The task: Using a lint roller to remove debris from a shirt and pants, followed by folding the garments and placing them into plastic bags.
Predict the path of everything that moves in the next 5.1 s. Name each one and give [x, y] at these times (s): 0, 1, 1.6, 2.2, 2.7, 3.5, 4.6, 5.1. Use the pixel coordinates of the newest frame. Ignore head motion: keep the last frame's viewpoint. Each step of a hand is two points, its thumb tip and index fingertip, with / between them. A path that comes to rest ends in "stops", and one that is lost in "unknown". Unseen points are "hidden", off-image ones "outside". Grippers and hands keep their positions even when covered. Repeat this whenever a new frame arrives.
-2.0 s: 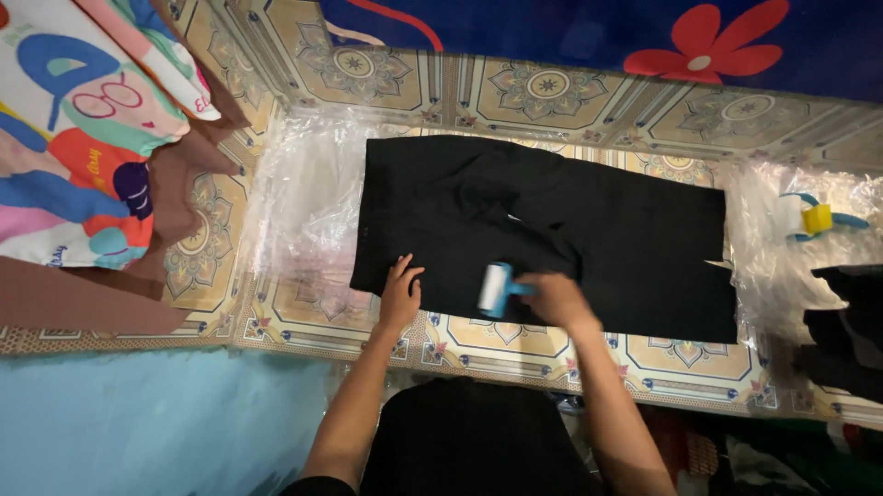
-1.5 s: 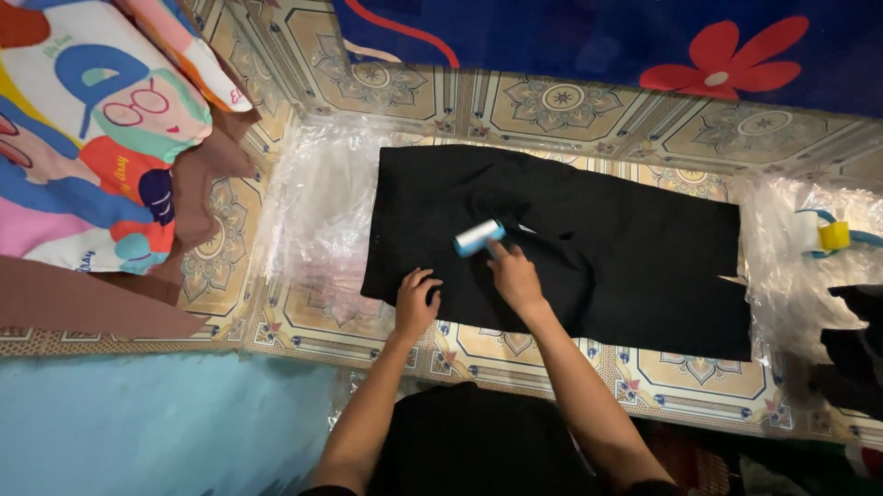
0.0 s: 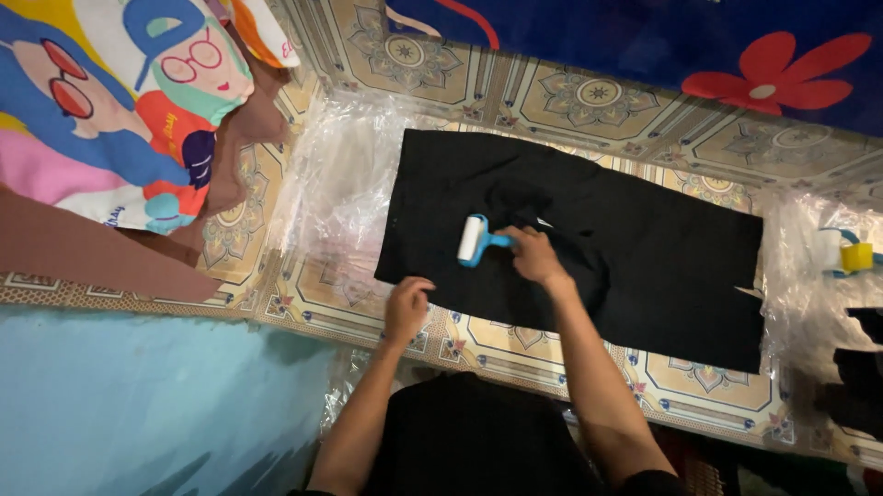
black pants: [568, 245] [568, 245] [571, 249] [561, 230] [554, 226] [562, 249] [545, 250] [560, 255]
blue-handled lint roller: [480, 241] [588, 304] [602, 321] [606, 294] [596, 265] [660, 263] [652, 308] [700, 321]
left hand: [421, 295]/[434, 291] [479, 316]/[482, 302] [462, 268]/[459, 266] [459, 235]/[460, 227] [480, 240]/[483, 235] [477, 189]/[492, 182] [482, 257]/[488, 252] [515, 296]/[524, 287]
right hand: [518, 256]/[499, 237] [620, 326]/[617, 305] [626, 342]/[633, 319] [641, 315]/[638, 299] [627, 277]/[632, 258] [692, 290]/[690, 283] [686, 346]/[692, 331] [728, 360]/[737, 343]

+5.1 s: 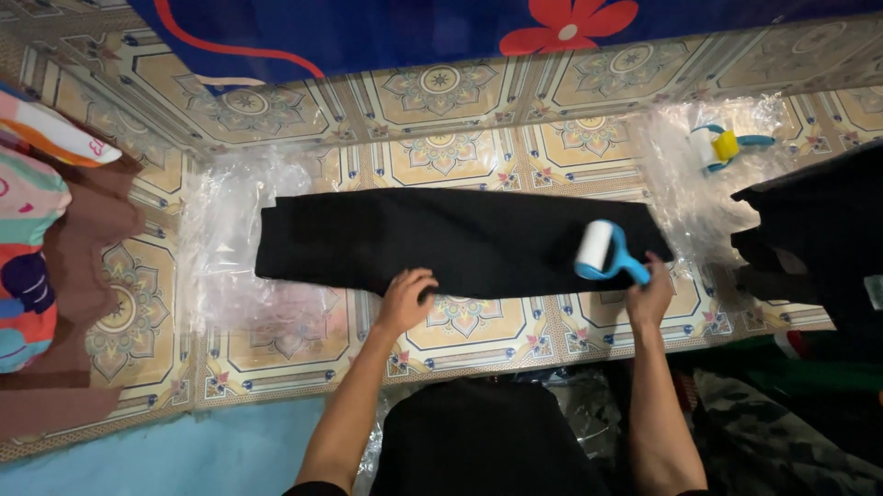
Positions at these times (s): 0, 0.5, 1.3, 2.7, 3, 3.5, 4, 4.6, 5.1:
black pants: [455, 244] [451, 246] [451, 247] [436, 257] stops
blue-handled lint roller: [606, 254] [582, 242] [625, 250] [586, 248] [538, 266] [486, 275] [558, 254] [481, 237] [434, 282]
left hand: [431, 297]/[436, 286] [449, 281]/[434, 251] [468, 294]/[466, 292] [479, 303]/[476, 301] [469, 295]/[471, 292] [454, 296]/[453, 289] [456, 304]/[463, 284] [448, 301]/[435, 275] [393, 295]/[400, 286]
right hand: [641, 279]/[642, 262] [593, 270]/[614, 271] [631, 281]/[642, 280] [616, 268]/[609, 247] [571, 281]/[557, 262] [515, 291]/[508, 274] [574, 275]/[575, 254] [500, 256]/[499, 236] [466, 285]/[460, 274]

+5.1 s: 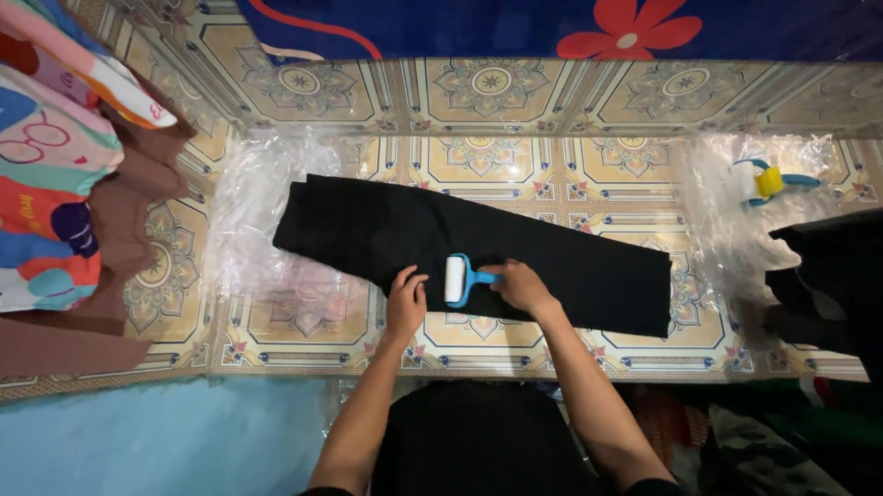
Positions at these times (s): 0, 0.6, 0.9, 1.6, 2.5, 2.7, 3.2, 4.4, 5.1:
blue-handled lint roller: [464, 280] [489, 285] [494, 238] [514, 243] [466, 214] [469, 222] [438, 217] [385, 248] [437, 266]
left hand: [421, 287]/[428, 279] [415, 288]/[415, 283] [447, 328]/[447, 290] [473, 325]/[474, 310] [428, 291]/[427, 272] [428, 292]/[428, 270] [428, 292]/[428, 276] [373, 275]/[350, 261] [338, 231]/[319, 235]
right hand: [495, 287]/[490, 275] [499, 289]/[507, 284] [497, 258]/[507, 243] [534, 274]/[534, 251] [472, 238]/[474, 216] [475, 247]/[476, 224] [457, 245]/[448, 219] [423, 271]/[399, 245] [470, 285]/[465, 268]

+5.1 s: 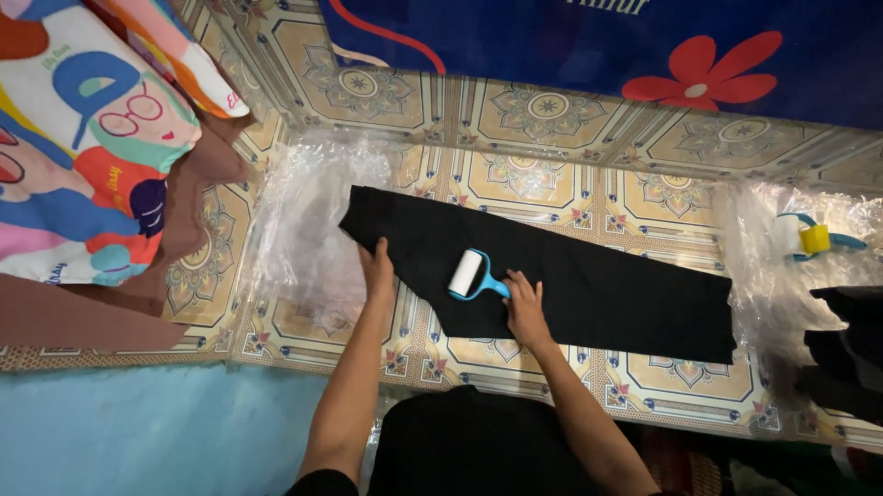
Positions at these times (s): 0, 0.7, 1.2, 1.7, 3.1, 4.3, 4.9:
black pants: [527, 278] [553, 300] [553, 300] [553, 300] [553, 300] [549, 293] [565, 295]
blue-handled lint roller: [475, 277] [501, 294] [508, 266] [474, 295] [520, 264] [537, 294] [622, 279]
left hand: [386, 230]/[363, 231] [409, 288]/[406, 262] [433, 305]/[431, 290] [411, 296]/[420, 291] [438, 302]/[442, 283] [380, 238]/[361, 230] [548, 332]/[538, 308]
right hand: [505, 300]/[502, 282] [531, 312]/[520, 292] [523, 288]/[522, 265] [506, 299]/[488, 284] [554, 283]/[541, 258] [567, 323]/[562, 302] [621, 316]/[640, 303]

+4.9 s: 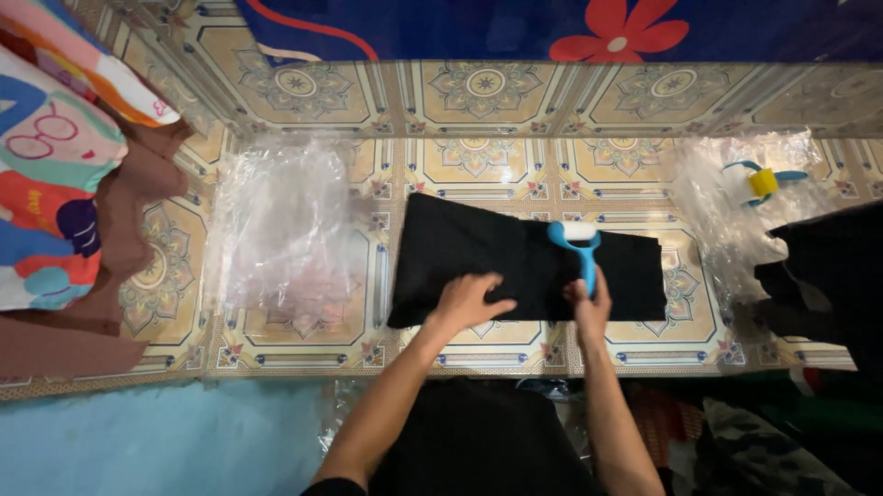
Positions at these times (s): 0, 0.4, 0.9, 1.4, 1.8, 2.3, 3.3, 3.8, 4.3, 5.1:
black pants: [521, 267] [517, 267] [517, 267] [517, 267] [517, 267] [517, 267] [517, 267] [522, 268] [458, 255] [516, 264]
blue-handled lint roller: [578, 244] [516, 268] [437, 271] [415, 285] [517, 251] [474, 218] [477, 226] [527, 273] [552, 264] [553, 257]
left hand: [509, 305]/[499, 284] [440, 313]/[436, 284] [373, 276]/[375, 267] [375, 267]/[379, 254] [445, 292]/[445, 268] [452, 297]/[450, 274] [421, 286]/[384, 261] [404, 262]/[390, 259] [380, 205]/[371, 198] [457, 261]/[444, 255]
right hand: [582, 280]/[599, 265] [543, 298]/[541, 272] [469, 286]/[452, 264] [454, 289]/[441, 281] [538, 274]/[532, 250] [498, 242]/[491, 217] [512, 239]/[499, 216] [561, 293]/[553, 271] [573, 297]/[576, 272] [573, 290]/[581, 269]

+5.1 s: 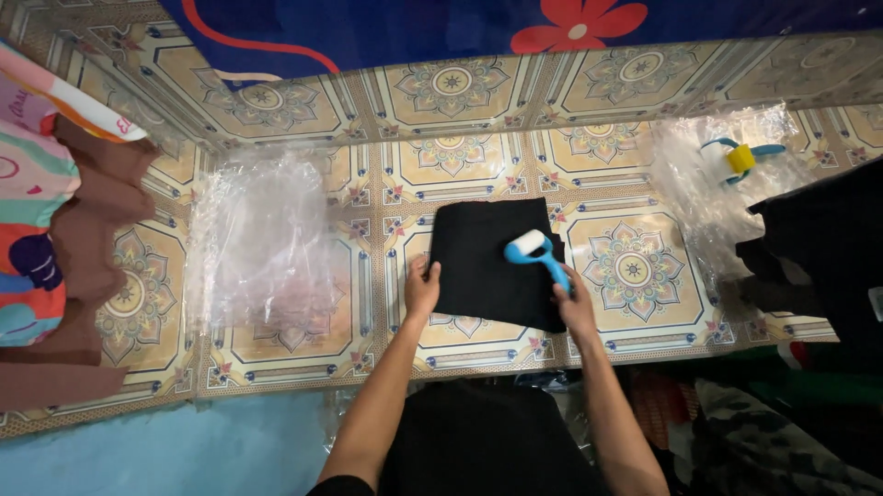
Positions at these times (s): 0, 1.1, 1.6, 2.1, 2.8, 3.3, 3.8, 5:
black pants: [497, 262] [484, 274] [484, 274] [484, 274] [484, 274] [488, 270] [478, 249] [470, 242]
blue-handled lint roller: [534, 252] [506, 232] [454, 223] [540, 240] [456, 265] [549, 275] [425, 272] [518, 214]
left hand: [439, 263]/[426, 258] [460, 285]/[459, 273] [462, 291]/[456, 268] [457, 292]/[453, 274] [406, 276]/[407, 269] [430, 267]/[428, 271] [401, 247]/[399, 238] [509, 272]/[491, 264]
right hand: [556, 283]/[562, 262] [524, 261]/[523, 238] [485, 241]/[473, 219] [580, 254]/[564, 233] [494, 275]/[475, 257] [590, 297]/[575, 273] [457, 287]/[442, 266] [524, 244]/[526, 242]

